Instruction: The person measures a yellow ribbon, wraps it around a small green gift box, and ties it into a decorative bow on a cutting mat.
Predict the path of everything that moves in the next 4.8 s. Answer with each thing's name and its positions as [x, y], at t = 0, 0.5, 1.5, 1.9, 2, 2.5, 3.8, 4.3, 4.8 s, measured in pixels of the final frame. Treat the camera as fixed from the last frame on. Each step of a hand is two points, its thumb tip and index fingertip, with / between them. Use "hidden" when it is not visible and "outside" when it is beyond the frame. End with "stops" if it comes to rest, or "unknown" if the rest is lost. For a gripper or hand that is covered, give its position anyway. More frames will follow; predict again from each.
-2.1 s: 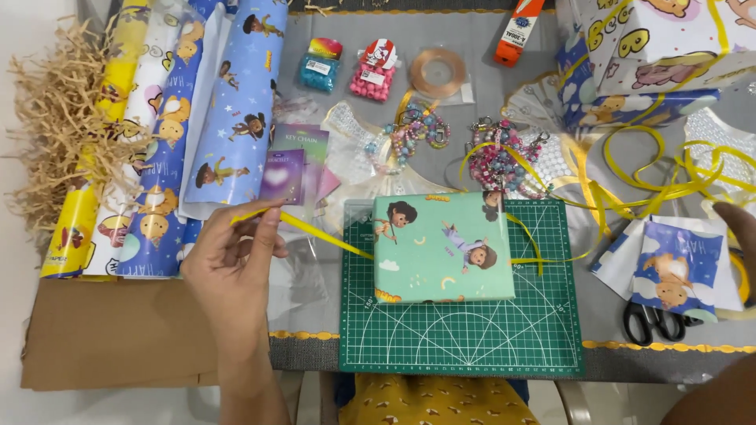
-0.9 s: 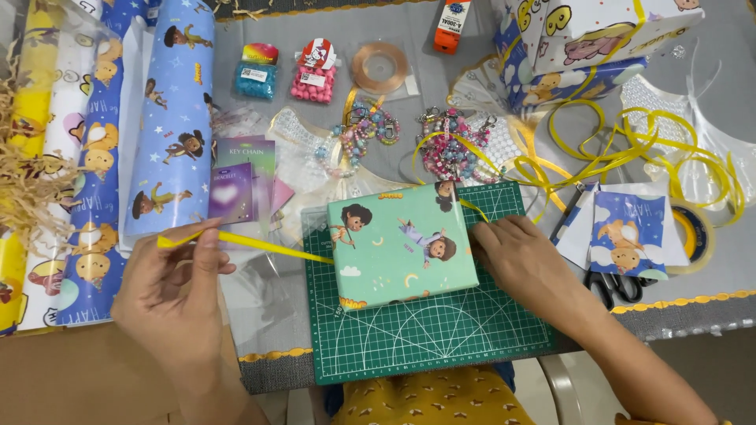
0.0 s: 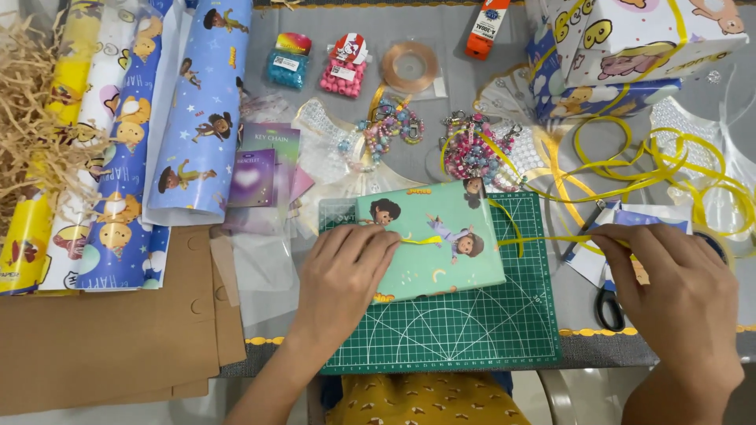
green wrapped gift box: [430, 241] [430, 241] [430, 242] [429, 243] [423, 249] [413, 257] [420, 261] stops
cut length of yellow ribbon: [508, 242] [512, 241] [447, 244] [449, 244] [442, 245] [442, 261] [442, 270] [430, 254] [437, 251]
left hand: [395, 243]/[393, 238] [385, 236]/[384, 230] [423, 237]/[422, 234] [422, 236]/[422, 232] [419, 238]/[418, 234] [418, 248]/[423, 248] [426, 254]/[427, 254] [426, 257]/[430, 250] [424, 250]/[427, 245]
right hand: [604, 236]/[604, 236] [578, 236]/[585, 235] [457, 227]/[464, 229] [471, 203]/[479, 212] [466, 219]/[476, 230] [450, 229]/[457, 245] [418, 236]/[416, 234] [443, 263]/[443, 255] [433, 257]/[435, 242]

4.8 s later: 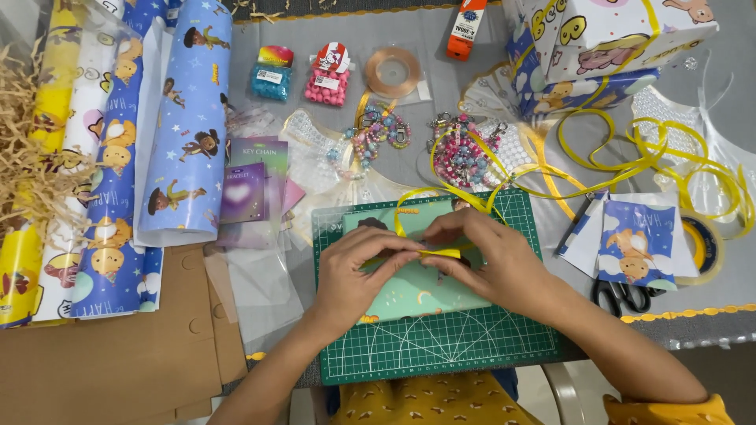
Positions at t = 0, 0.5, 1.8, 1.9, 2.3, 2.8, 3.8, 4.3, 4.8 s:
cut length of yellow ribbon: [430, 251] [425, 251] [418, 248] [418, 248] [421, 253] [420, 251] [411, 249] stops
left hand: [416, 251]/[419, 247] [411, 247]/[418, 243] [400, 245]/[409, 240] [400, 244]/[410, 240] [403, 247]/[411, 244] [399, 249]/[412, 242] [401, 248]/[407, 239] stops
right hand: [426, 257]/[427, 243] [436, 242]/[431, 229] [418, 254]/[415, 243] [417, 254]/[414, 243] [425, 252]/[422, 242] [425, 252]/[425, 244] [417, 243]/[415, 236] [412, 261]/[397, 259] [404, 260]/[402, 266]

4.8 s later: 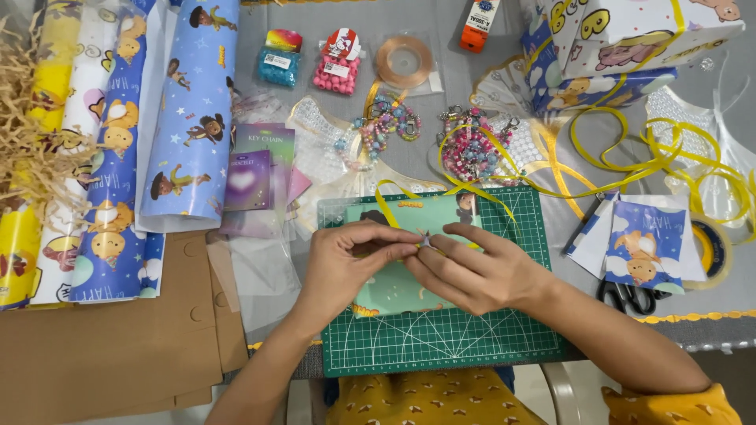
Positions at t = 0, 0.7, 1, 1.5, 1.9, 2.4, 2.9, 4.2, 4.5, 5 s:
cut length of yellow ribbon: [418, 242] [421, 251] [420, 249] [420, 246] [422, 247] [424, 252] [430, 258] [419, 250] [418, 252] [402, 257]
left hand: [414, 247]/[417, 240] [409, 231]/[421, 219] [407, 228]/[422, 219] [415, 262]/[421, 245] [423, 263]/[420, 253] [422, 259]/[420, 266] [424, 260]/[425, 260] [434, 310]/[420, 272] [397, 317]/[425, 265] [394, 307]/[408, 268]
right hand: [415, 255]/[412, 261] [428, 280]/[424, 268] [431, 280]/[424, 275] [435, 265]/[434, 266] [433, 270]/[434, 268] [437, 250]/[436, 235] [399, 200]/[384, 198] [428, 200]/[421, 195] stops

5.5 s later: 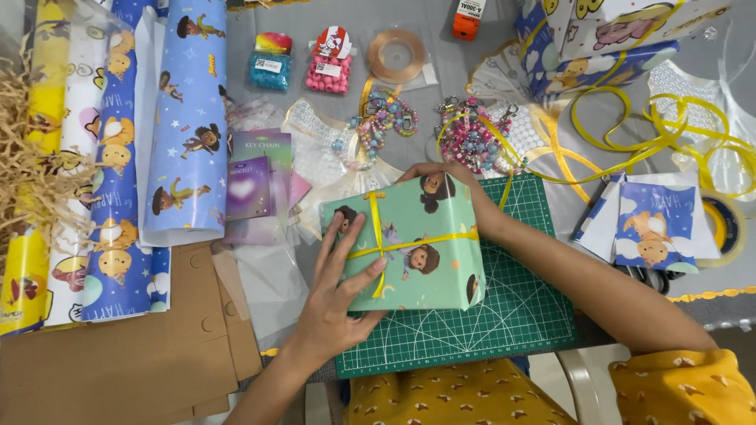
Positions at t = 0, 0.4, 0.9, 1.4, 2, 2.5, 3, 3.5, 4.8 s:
green wrapped gift box: [402, 244] [410, 245] [420, 234] [442, 229] [448, 235] [449, 236] [449, 267] [451, 264] [443, 272]
cut length of yellow ribbon: [382, 249] [390, 244] [402, 237] [438, 230] [454, 231] [456, 233] [453, 267] [455, 264] [448, 275]
left hand: [399, 298]/[382, 262] [400, 291]/[390, 263] [415, 285]/[409, 255] [443, 277]/[448, 243] [441, 234]/[446, 237] [455, 238]/[443, 238] [450, 275]/[446, 271] [454, 268]/[448, 262] [454, 273]/[457, 269]
right hand: [412, 192]/[401, 191] [451, 206]/[449, 213] [465, 300]/[466, 293] [479, 326]/[472, 314] [474, 252]/[479, 248] [471, 246]/[475, 245] [466, 277]/[465, 267] [466, 279]/[466, 268] [470, 272]/[469, 267]

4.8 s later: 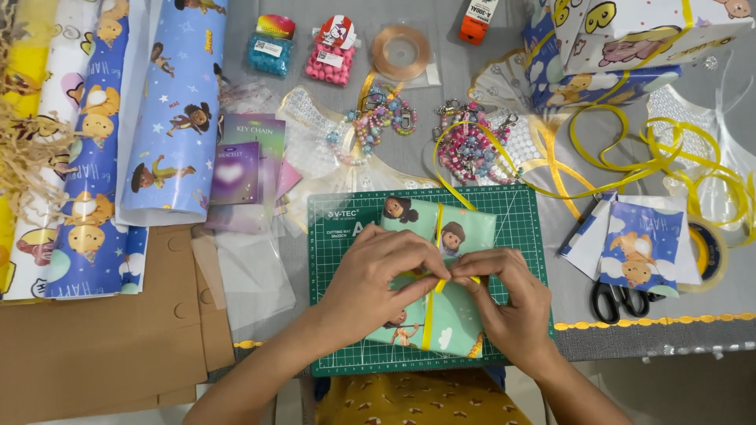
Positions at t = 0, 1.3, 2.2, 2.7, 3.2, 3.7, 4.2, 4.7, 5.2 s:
green wrapped gift box: [431, 277] [432, 279] [434, 266] [430, 276] [445, 276] stops
cut length of yellow ribbon: [436, 281] [438, 282] [446, 260] [431, 271] [440, 274] [440, 281] [442, 279] [448, 286] [454, 281]
left hand: [442, 279]/[446, 275] [441, 272]/[441, 275] [405, 278]/[437, 257] [407, 268]/[417, 267] [425, 268]/[425, 266] [424, 280]/[433, 283] [423, 264]/[428, 270] [434, 264]/[434, 272] [449, 288]/[447, 293]
right hand: [459, 279]/[458, 274] [457, 290]/[471, 295] [479, 247]/[491, 268] [463, 266]/[479, 287] [454, 289]/[480, 319] [460, 302]/[481, 332] [478, 288]/[487, 325] [484, 294]/[487, 316] [483, 292]/[490, 317]

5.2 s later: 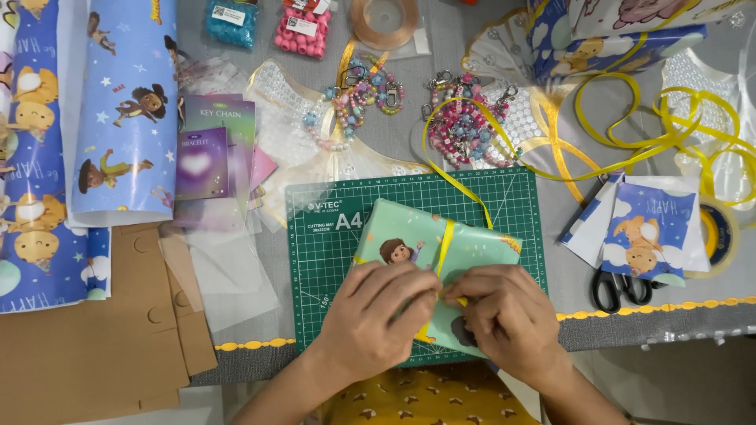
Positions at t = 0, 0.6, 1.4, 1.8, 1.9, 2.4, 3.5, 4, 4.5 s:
green wrapped gift box: [433, 281] [442, 288] [439, 283] [448, 278] [446, 278] [442, 280] [429, 287] [423, 287] [424, 295]
cut length of yellow ribbon: [438, 284] [435, 301] [443, 287] [443, 280] [442, 280] [446, 282] [433, 278] [432, 289] [430, 304]
left hand: [432, 293]/[430, 298] [410, 292]/[417, 302] [434, 292]/[438, 296] [435, 291]/[438, 285] [436, 286]/[437, 283] [430, 287]/[444, 281] [440, 290]/[433, 288] [427, 286]/[426, 291] [422, 298]/[419, 295]
right hand: [469, 296]/[478, 323] [466, 305]/[478, 339] [462, 313]/[463, 326] [462, 299]/[470, 325] [462, 296]/[473, 326] [464, 300]/[478, 333] [470, 296]/[478, 325] [470, 304]/[467, 326] [461, 331]/[461, 336]

